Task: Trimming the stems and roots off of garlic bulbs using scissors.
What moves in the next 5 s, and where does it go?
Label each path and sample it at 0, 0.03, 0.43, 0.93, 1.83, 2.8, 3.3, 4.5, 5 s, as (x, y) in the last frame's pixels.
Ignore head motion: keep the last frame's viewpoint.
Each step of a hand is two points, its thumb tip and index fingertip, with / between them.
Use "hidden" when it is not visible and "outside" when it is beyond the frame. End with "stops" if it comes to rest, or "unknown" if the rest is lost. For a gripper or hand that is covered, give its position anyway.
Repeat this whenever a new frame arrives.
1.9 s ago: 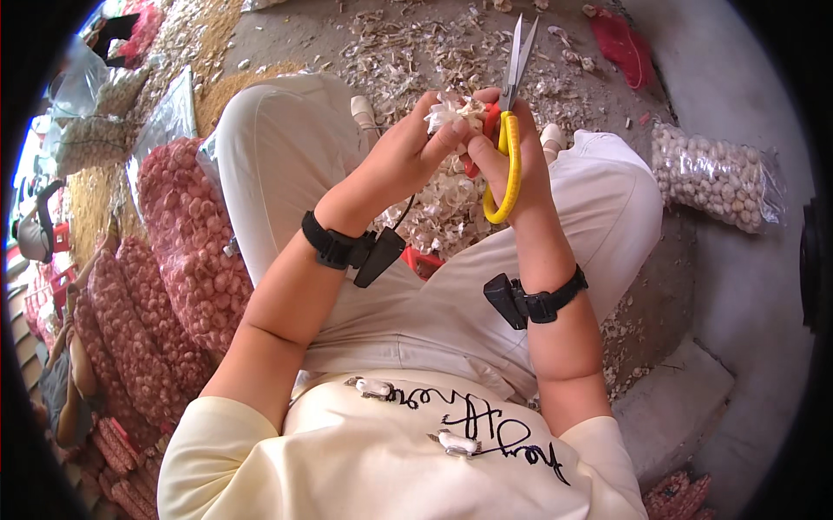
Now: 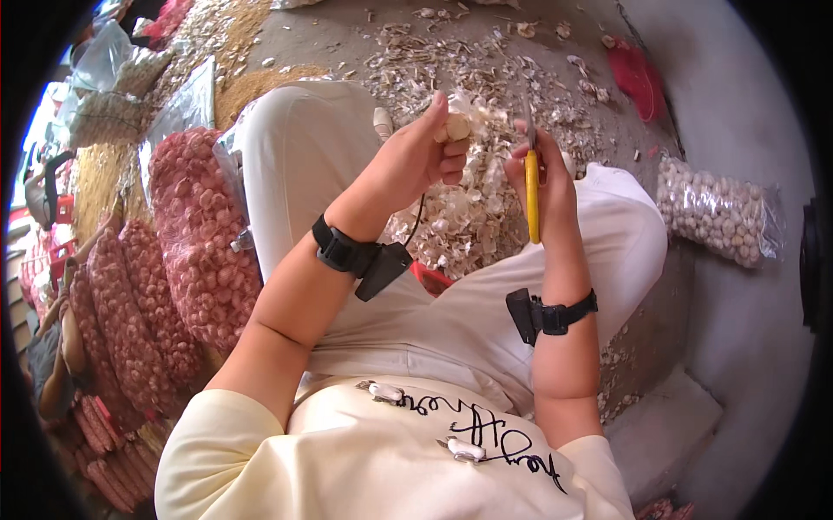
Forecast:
scissors with red and yellow handles: (531, 149) (527, 152) (495, 159) (526, 143) (536, 144) (544, 145) (540, 151) (560, 143) (555, 144)
garlic bulb with loose skin: (458, 123) (455, 120) (458, 114) (480, 128) (491, 149) (499, 150) stops
left hand: (442, 102)/(478, 122) (438, 99)/(475, 119) (449, 104)/(464, 124) (480, 145)/(475, 114) (434, 101)/(442, 92) (480, 151)/(479, 138) (467, 131)/(454, 87) (501, 177)/(500, 126) (483, 144)/(473, 128)
right hand: (501, 162)/(520, 132) (498, 167)/(518, 134) (466, 183)/(494, 131) (506, 154)/(502, 133) (512, 157)/(501, 126) (498, 166)/(515, 124) (498, 158)/(519, 123) (527, 154)/(533, 123) (516, 151)/(526, 127)

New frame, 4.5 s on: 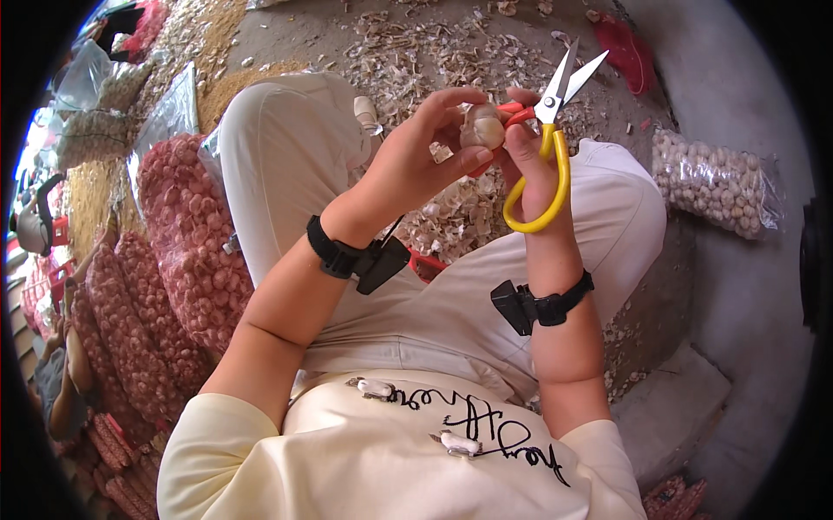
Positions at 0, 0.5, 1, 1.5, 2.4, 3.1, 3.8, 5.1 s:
scissors with red and yellow handles: (545, 116) (541, 117) (533, 121) (537, 114) (593, 124) (697, 108) hidden (548, 119)
garlic bulb with loose skin: (484, 127) (485, 124) (481, 122) (483, 114) (173, 170) hidden hidden hidden
left hand: (485, 154)/(480, 102) (464, 122)/(453, 107) (471, 138)/(462, 135) (471, 128)/(459, 123) (160, 169)/(169, 159) (244, 21)/(250, 24) (368, 30)/(358, 31) (495, 153)/(490, 108)
right hand: (511, 128)/(515, 97) (500, 126)/(508, 102) (488, 129)/(502, 108) (490, 124)/(504, 106) (569, 121)/(573, 114) (710, 117)/(668, 85) (696, 147)/(660, 143) (505, 112)/(527, 97)

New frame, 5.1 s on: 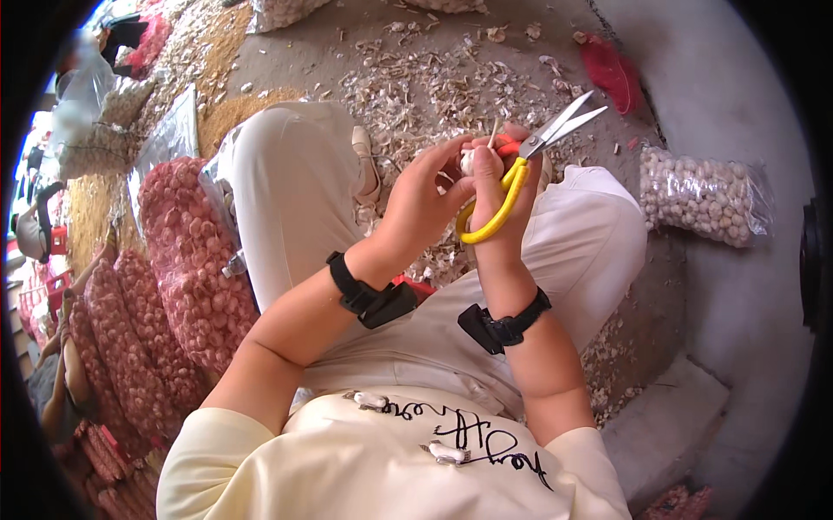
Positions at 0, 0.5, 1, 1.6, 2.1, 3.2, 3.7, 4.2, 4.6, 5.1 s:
scissors with red and yellow handles: (526, 152) (494, 140) (477, 169) (470, 172) (493, 158) (509, 165) (503, 165) (513, 160) (506, 164) (508, 149)
white garlic bulb: (476, 160) (461, 145) (426, 121) (441, 130) (448, 138) (472, 158) (470, 163) (477, 159) (459, 149) (397, 133)
left hand: (477, 186)/(473, 142) (459, 147)/(465, 121) (429, 128)/(420, 101) (449, 143)/(443, 114) (450, 143)/(447, 114) (450, 154)/(457, 143) (453, 148)/(464, 145) (441, 147)/(443, 134) (463, 170)/(461, 130) (391, 106)/(418, 110)
right hand: (485, 148)/(507, 131) (462, 146)/(478, 122) (446, 197)/(467, 151) (454, 186)/(448, 164) (477, 167)/(466, 150) (467, 173)/(484, 143) (458, 176)/(477, 144) (463, 174)/(483, 142) (469, 176)/(482, 137) (501, 157)/(486, 129)

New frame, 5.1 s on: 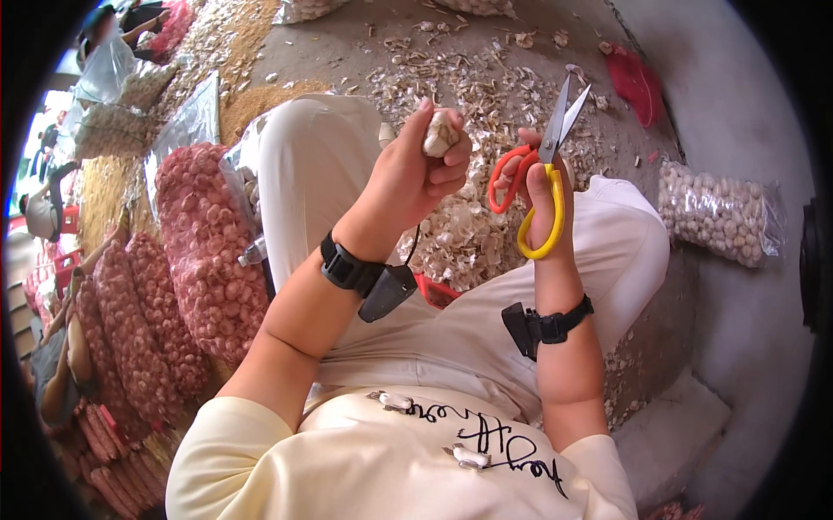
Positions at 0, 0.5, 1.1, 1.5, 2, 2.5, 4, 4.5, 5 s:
scissors with red and yellow handles: (545, 159) (549, 160) (540, 156) (538, 168) (535, 166) (545, 162) (581, 163) (645, 158) (660, 188)
white garlic bulb: (440, 134) (252, 108) (497, 158) (504, 167) (508, 168) (509, 168) hidden hidden hidden
left hand: (436, 106)/(463, 112) (211, 92)/(243, 76) (473, 137)/(516, 148) (490, 169)/(490, 148) (487, 170)/(494, 140) (484, 170)/(489, 147) (213, 181)/(215, 181) (265, 49)/(271, 51) (393, 75)/(386, 63)
right hand: (540, 166)/(523, 137) (527, 165)/(522, 136) (501, 176)/(506, 136) (493, 182)/(512, 148) (489, 180)/(511, 147) (505, 176)/(516, 147) (545, 165)/(554, 147) (662, 167)/(620, 144) (647, 217)/(617, 204)

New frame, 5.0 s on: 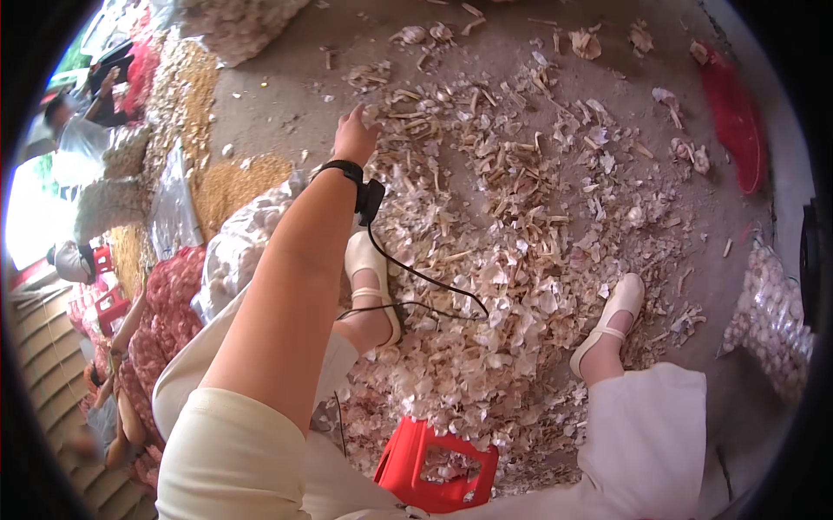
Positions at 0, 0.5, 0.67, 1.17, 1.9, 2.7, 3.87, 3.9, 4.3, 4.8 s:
scissors with red and yellow handles: outside outside outside outside outside outside outside outside (676, 513) (659, 514)
small garlic bulb with long stem: (371, 114) (470, 144) (560, 478) outside outside outside hidden hidden hidden hidden
papery white garlic bulb: (413, 35) (413, 35) (413, 35) (413, 35) (413, 35) (413, 35) (413, 35) (413, 35) (413, 35) (407, 95)
left hand: (375, 126)/(362, 106) (486, 147)/(481, 158) outside/(595, 434) outside outside outside (121, 271)/(138, 243) (114, 241)/(136, 211) (391, 75)/(390, 49) (413, 92)/(404, 107)
right hand: (675, 486)/(665, 434) outside/(671, 500) outside outside outside outside unknown

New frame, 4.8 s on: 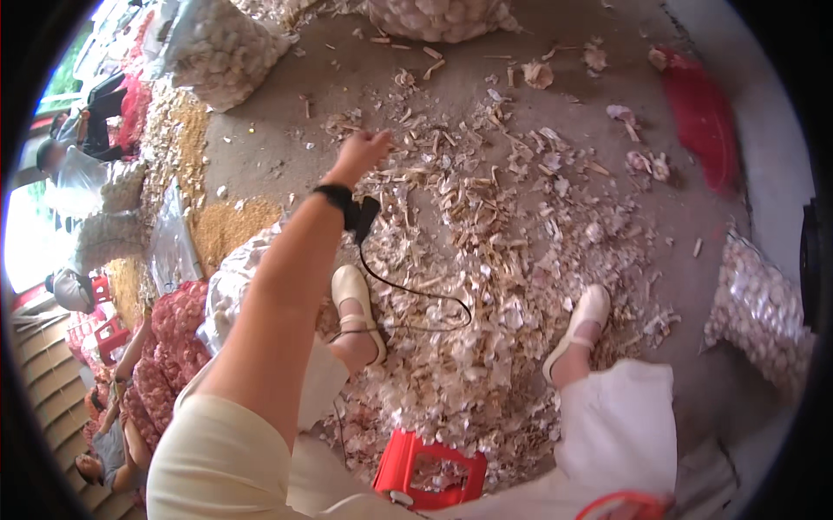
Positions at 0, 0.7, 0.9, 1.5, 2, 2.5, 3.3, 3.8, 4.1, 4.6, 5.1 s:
scissors with red and yellow handles: (625, 507) outside outside outside outside outside (412, 519) outside outside stops
papery white garlic bulb: (384, 140) outside outside outside outside outside outside outside outside outside outside
left hand: (390, 136)/(384, 149) outside outside outside outside outside outside/(341, 516) outside/(348, 512) outside outside outside
right hand: (668, 441)/(635, 412) outside outside outside outside outside outside/(402, 500) outside/(401, 510) outside outside outside

